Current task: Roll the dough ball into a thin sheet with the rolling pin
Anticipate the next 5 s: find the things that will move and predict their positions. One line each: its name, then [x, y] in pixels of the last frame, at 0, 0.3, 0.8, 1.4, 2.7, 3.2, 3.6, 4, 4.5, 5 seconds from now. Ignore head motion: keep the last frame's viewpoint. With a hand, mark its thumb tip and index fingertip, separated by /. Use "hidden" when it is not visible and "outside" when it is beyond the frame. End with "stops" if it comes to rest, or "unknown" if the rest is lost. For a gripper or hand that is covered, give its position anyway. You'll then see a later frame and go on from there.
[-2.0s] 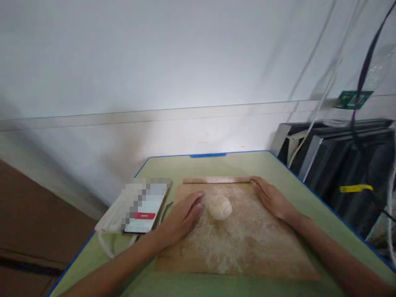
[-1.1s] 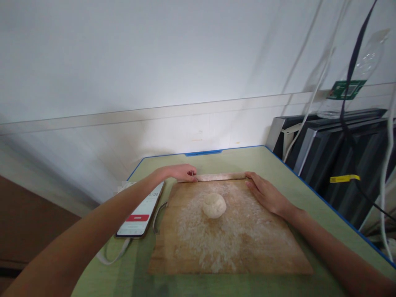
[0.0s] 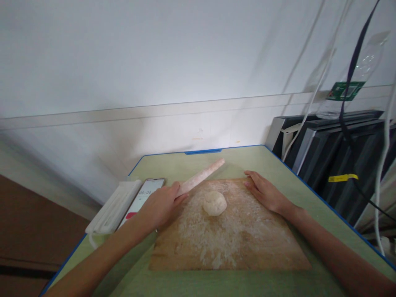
wooden rolling pin: [194, 181] [197, 187] [199, 191] [200, 193] [218, 200] [219, 195] [217, 199] [217, 204] [218, 213] [218, 205]
left hand: [185, 194]/[178, 196] [188, 201]/[181, 204] [191, 204]/[184, 205] [190, 206]/[185, 206] unknown
right hand: [246, 183]/[242, 174] [246, 184]/[242, 175] [244, 186]/[240, 173] [219, 182]/[216, 180] [235, 184]/[244, 200] [234, 180]/[241, 196] [239, 187]/[246, 203] [240, 194]/[245, 206] [242, 212]/[243, 213] [236, 194]/[245, 209]

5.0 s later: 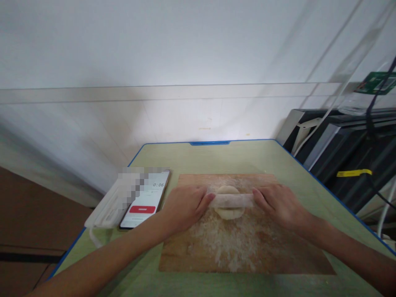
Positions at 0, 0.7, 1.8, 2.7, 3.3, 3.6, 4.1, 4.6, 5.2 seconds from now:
wooden rolling pin: [229, 200] [228, 188] [227, 191] [230, 213] [234, 229] [228, 213] [215, 189] [214, 193] [213, 199]
piece of white dough: [230, 204] [229, 198] [229, 200] [227, 202] [229, 204] [226, 197] [219, 181] [219, 180] [221, 184]
wooden cutting board: [238, 220] [237, 217] [238, 217] [238, 219] [240, 218] [236, 212] [230, 199] [230, 201] [229, 208]
left hand: [212, 194]/[202, 203] [209, 175]/[202, 185] [207, 182]/[200, 192] [213, 232]/[207, 208] [222, 277]/[212, 226] [213, 231]/[208, 206] [202, 180]/[193, 181] [204, 190]/[196, 187] [212, 179]/[208, 165]
right hand: [252, 190]/[259, 206] [243, 175]/[248, 186] [248, 179]/[253, 195] [254, 227]/[247, 201] [259, 256]/[252, 214] [251, 238]/[244, 201] [237, 201]/[235, 183] [239, 203]/[235, 187] [245, 207]/[237, 192]

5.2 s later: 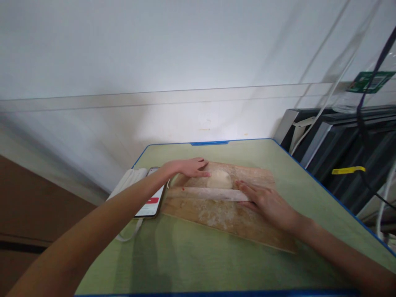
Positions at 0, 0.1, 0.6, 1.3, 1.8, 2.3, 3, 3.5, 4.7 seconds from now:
wooden rolling pin: [210, 194] [214, 200] [228, 218] [227, 195] [224, 188] [222, 181] [223, 179] [224, 189] [222, 180]
piece of white dough: [219, 181] [221, 186] [228, 200] [229, 205] [229, 201] [229, 197] [228, 195] [229, 201] [229, 196]
wooden cutting board: [226, 202] [228, 206] [237, 215] [236, 217] [235, 216] [235, 216] [235, 216] [235, 214] [237, 219]
left hand: [210, 175]/[207, 163] [211, 180]/[207, 167] [208, 228]/[209, 212] [210, 201]/[204, 200] [214, 191]/[212, 178] [213, 179]/[209, 170] [213, 173]/[208, 177] [216, 199]/[210, 191] [212, 179]/[207, 174]
right hand: [240, 201]/[233, 187] [245, 205]/[235, 191] [256, 214]/[242, 199] [248, 199]/[241, 182] [239, 184]/[233, 173] [235, 174]/[230, 168] [234, 171]/[229, 170] [244, 186]/[236, 179] [234, 167]/[229, 165]

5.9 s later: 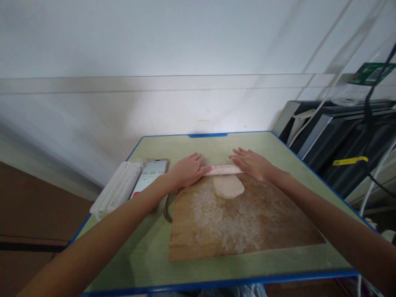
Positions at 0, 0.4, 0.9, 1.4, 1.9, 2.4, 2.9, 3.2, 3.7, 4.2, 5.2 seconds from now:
wooden rolling pin: [220, 170] [220, 172] [222, 177] [224, 177] [225, 182] [226, 190] [227, 197] [227, 198] [228, 206] [230, 213] [229, 207]
piece of white dough: [228, 186] [228, 187] [232, 193] [233, 193] [233, 197] stops
wooden cutting board: [237, 205] [237, 206] [241, 215] stops
left hand: [212, 167]/[206, 163] [215, 175]/[204, 164] [213, 184]/[203, 182] [213, 181]/[204, 178] [218, 194]/[206, 180] [223, 225]/[207, 184] [228, 233]/[207, 193] [228, 235]/[207, 197] [227, 247]/[207, 209] [225, 257]/[208, 215] [213, 213]/[210, 209]
right hand: [233, 161]/[228, 159] [237, 165]/[235, 169] [239, 169]/[237, 170] [243, 175]/[241, 175] [247, 186]/[244, 177] [250, 201]/[249, 184] [253, 213]/[254, 190] [255, 217]/[255, 193] [259, 231]/[259, 202] [264, 244]/[263, 213] [251, 198]/[241, 182]

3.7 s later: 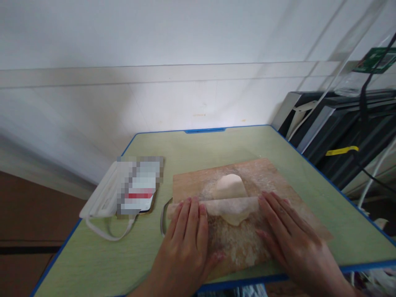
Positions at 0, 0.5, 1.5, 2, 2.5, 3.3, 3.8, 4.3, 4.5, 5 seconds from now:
wooden rolling pin: [226, 206] [229, 213] [227, 206] [228, 203] [229, 215] [233, 231] [233, 232] [228, 205] [227, 211] [231, 225]
left hand: [226, 251]/[205, 210] [224, 261]/[205, 217] [211, 213]/[207, 209] [224, 212]/[214, 182] [224, 239]/[214, 191] [231, 287]/[214, 211] [229, 268]/[213, 210] [226, 209]/[213, 179] [228, 226]/[209, 184] [237, 274]/[212, 203]
right hand: [258, 231]/[259, 201] [264, 245]/[263, 212] [250, 197]/[239, 180] [252, 197]/[241, 176] [259, 216]/[247, 190] [264, 245]/[253, 211] [260, 243]/[253, 209] [245, 197]/[237, 172] [245, 204]/[238, 176] [254, 218]/[247, 184]

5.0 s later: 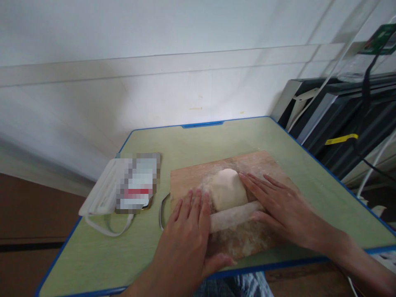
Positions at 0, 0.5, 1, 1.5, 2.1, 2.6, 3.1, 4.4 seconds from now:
wooden rolling pin: [228, 219] [237, 233] [227, 202] [227, 207] [231, 224] [236, 231] [230, 195] [226, 212]
left hand: [234, 264]/[209, 198] [241, 296]/[216, 224] [225, 210]/[211, 182] [225, 220]/[202, 183] [236, 250]/[208, 202] [209, 228]/[212, 218] [223, 189]/[217, 174] [208, 189]/[211, 174]
right hand: [251, 211]/[244, 178] [256, 236]/[252, 194] [238, 188]/[230, 160] [239, 197]/[234, 168] [248, 225]/[246, 183] [266, 241]/[260, 221] [248, 211]/[245, 181] [238, 251]/[245, 207]

